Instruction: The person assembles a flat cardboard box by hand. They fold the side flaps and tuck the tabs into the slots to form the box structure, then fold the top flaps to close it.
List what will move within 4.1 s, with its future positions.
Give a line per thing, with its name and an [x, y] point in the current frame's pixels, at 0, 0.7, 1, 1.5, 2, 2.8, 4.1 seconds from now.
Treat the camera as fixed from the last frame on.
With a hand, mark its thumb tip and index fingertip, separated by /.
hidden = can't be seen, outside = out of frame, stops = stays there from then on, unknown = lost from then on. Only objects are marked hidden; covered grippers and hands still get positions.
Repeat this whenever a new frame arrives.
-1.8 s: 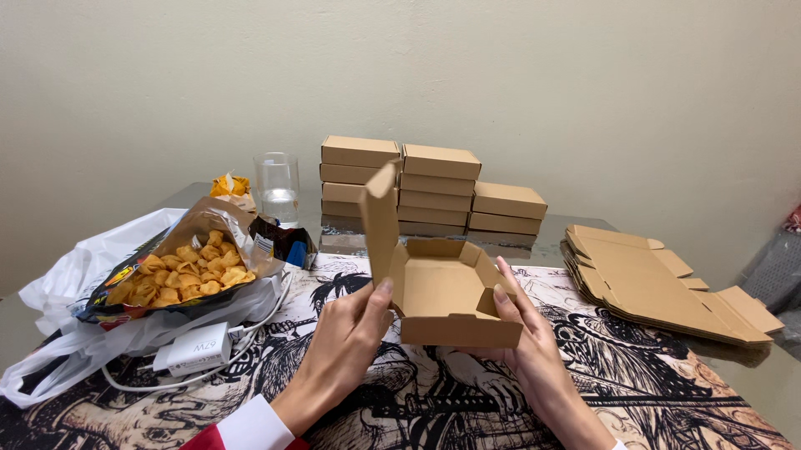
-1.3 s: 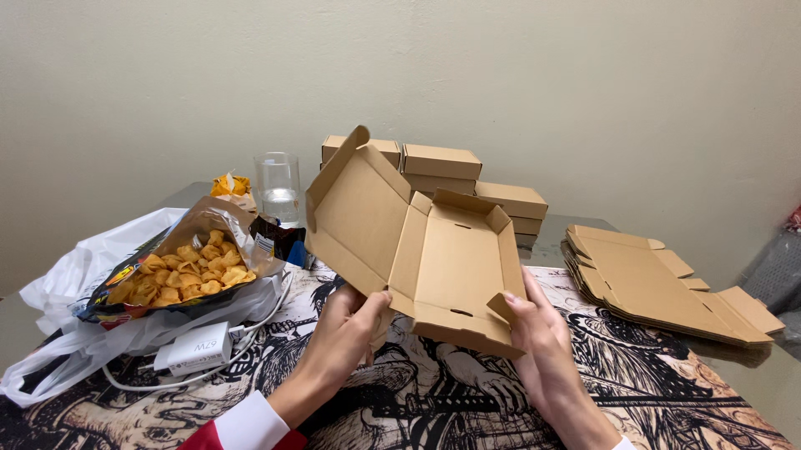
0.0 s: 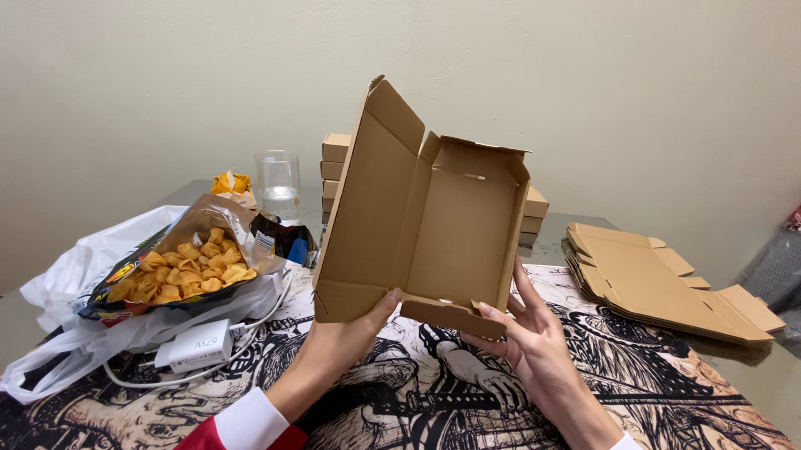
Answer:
brown cardboard mailer box: [425, 225] [419, 224] [420, 221] [416, 217] [445, 223] [459, 243] [470, 233]
crumpled paper tissue: hidden [379, 340] [377, 345] [380, 336] hidden hidden [380, 356]
left hand: [396, 293]/[382, 270] [401, 287]/[373, 348] [405, 286]/[367, 347] [400, 279]/[376, 340] [417, 297]/[399, 336] [405, 328]/[410, 299] [411, 312]/[398, 264]
right hand: [487, 312]/[512, 255] [486, 307]/[506, 253] [485, 306]/[508, 253] [520, 292]/[519, 253] [465, 308]/[486, 266] [452, 322]/[442, 319] [438, 326]/[429, 322]

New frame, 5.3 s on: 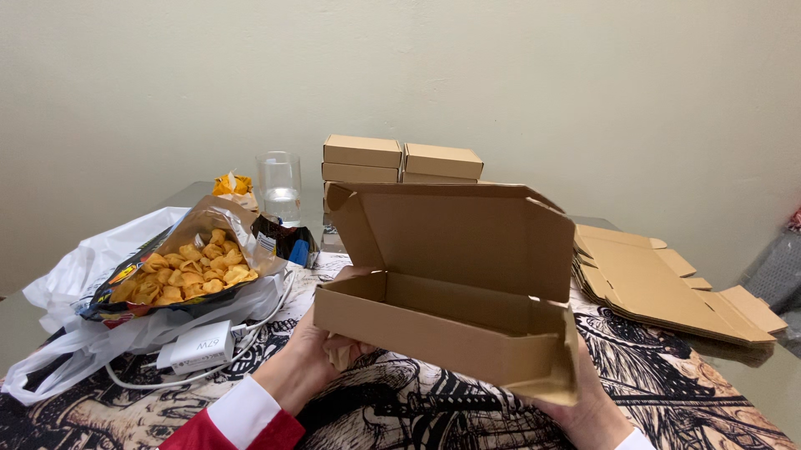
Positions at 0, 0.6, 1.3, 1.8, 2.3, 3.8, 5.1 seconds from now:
brown cardboard mailer box: [451, 290] [439, 309] [439, 285] [417, 298] [462, 265] [443, 244] [517, 307]
crumpled paper tissue: [340, 351] [336, 342] [359, 337] [372, 344] [386, 352] [381, 361] [409, 368]
left hand: [363, 271]/[376, 285] [337, 258]/[374, 286] [360, 255]/[382, 295] [363, 259]/[369, 306] [422, 306]/[411, 303] [413, 339]/[424, 320] [450, 388]/[438, 381]
right hand: [528, 255]/[531, 255] [435, 280]/[456, 254] [486, 359]/[481, 297] [475, 344]/[462, 280] [507, 299]/[486, 305] [473, 325]/[475, 297] [461, 331]/[457, 315]

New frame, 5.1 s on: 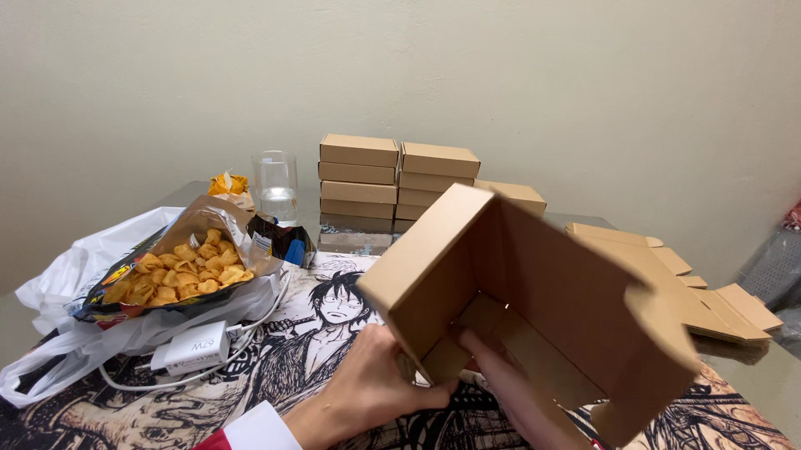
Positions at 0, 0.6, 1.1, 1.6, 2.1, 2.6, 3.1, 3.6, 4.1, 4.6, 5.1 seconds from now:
brown cardboard mailer box: [513, 306] [527, 298] [539, 308] [399, 214] [426, 237] [423, 260] [486, 255] [479, 257] [462, 240] [467, 250] [467, 254]
crumpled paper tissue: [405, 368] [402, 364] [404, 367] hidden hidden hidden [352, 294] [356, 290] [361, 303] [352, 297] [344, 298]
left hand: [446, 387]/[434, 380] [446, 383]/[430, 380] [442, 392]/[430, 382] [420, 320]/[409, 327] [439, 338]/[430, 346] [441, 357]/[433, 352] [397, 288]/[374, 237] [398, 296]/[385, 246] [385, 277]/[371, 243] [385, 283]/[382, 263] [392, 279]/[396, 271]
right hand: [458, 330]/[454, 314] [472, 344]/[448, 331] [450, 337]/[431, 332] [467, 316]/[460, 329] [469, 311]/[453, 293] [475, 318]/[477, 299] [526, 290]/[518, 290] [525, 285]/[510, 277] [533, 287]/[504, 275] [564, 287]/[536, 248] [538, 293]/[510, 278]

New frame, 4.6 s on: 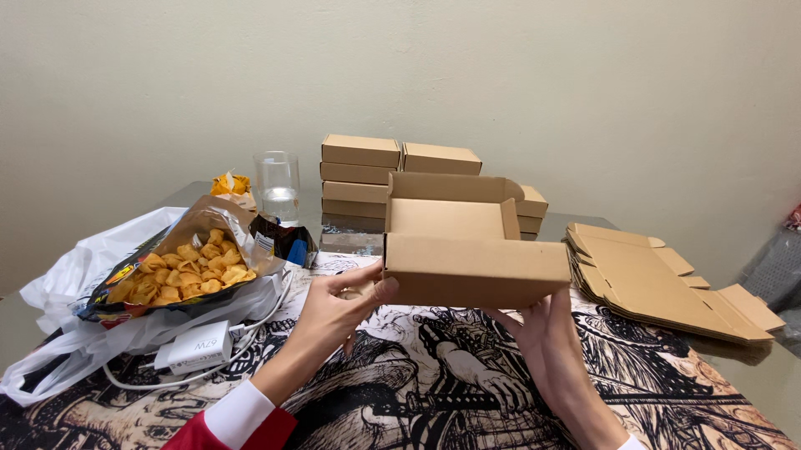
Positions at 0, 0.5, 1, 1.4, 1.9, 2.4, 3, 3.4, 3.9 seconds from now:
brown cardboard mailer box: [469, 250] [469, 254] [466, 264] [461, 264] [452, 293] [453, 306] [437, 299] [440, 302] [441, 310]
crumpled paper tissue: [355, 296] [348, 297] [350, 295] [353, 294] [355, 291] [353, 295] [336, 286] [342, 288] [342, 288]
left hand: [389, 282]/[385, 262] [395, 278]/[399, 271] [395, 275]/[396, 261] [394, 277]/[381, 268] [395, 274]/[366, 221] [392, 276]/[382, 260] [373, 262]/[358, 240] [377, 264]/[367, 237] [375, 263]/[371, 248]
right hand: [567, 287]/[538, 248] [541, 292]/[513, 278] [535, 288]/[516, 278] [528, 289]/[531, 287] [525, 285]/[519, 272] [521, 285]/[516, 281] [503, 298]/[519, 252] stops

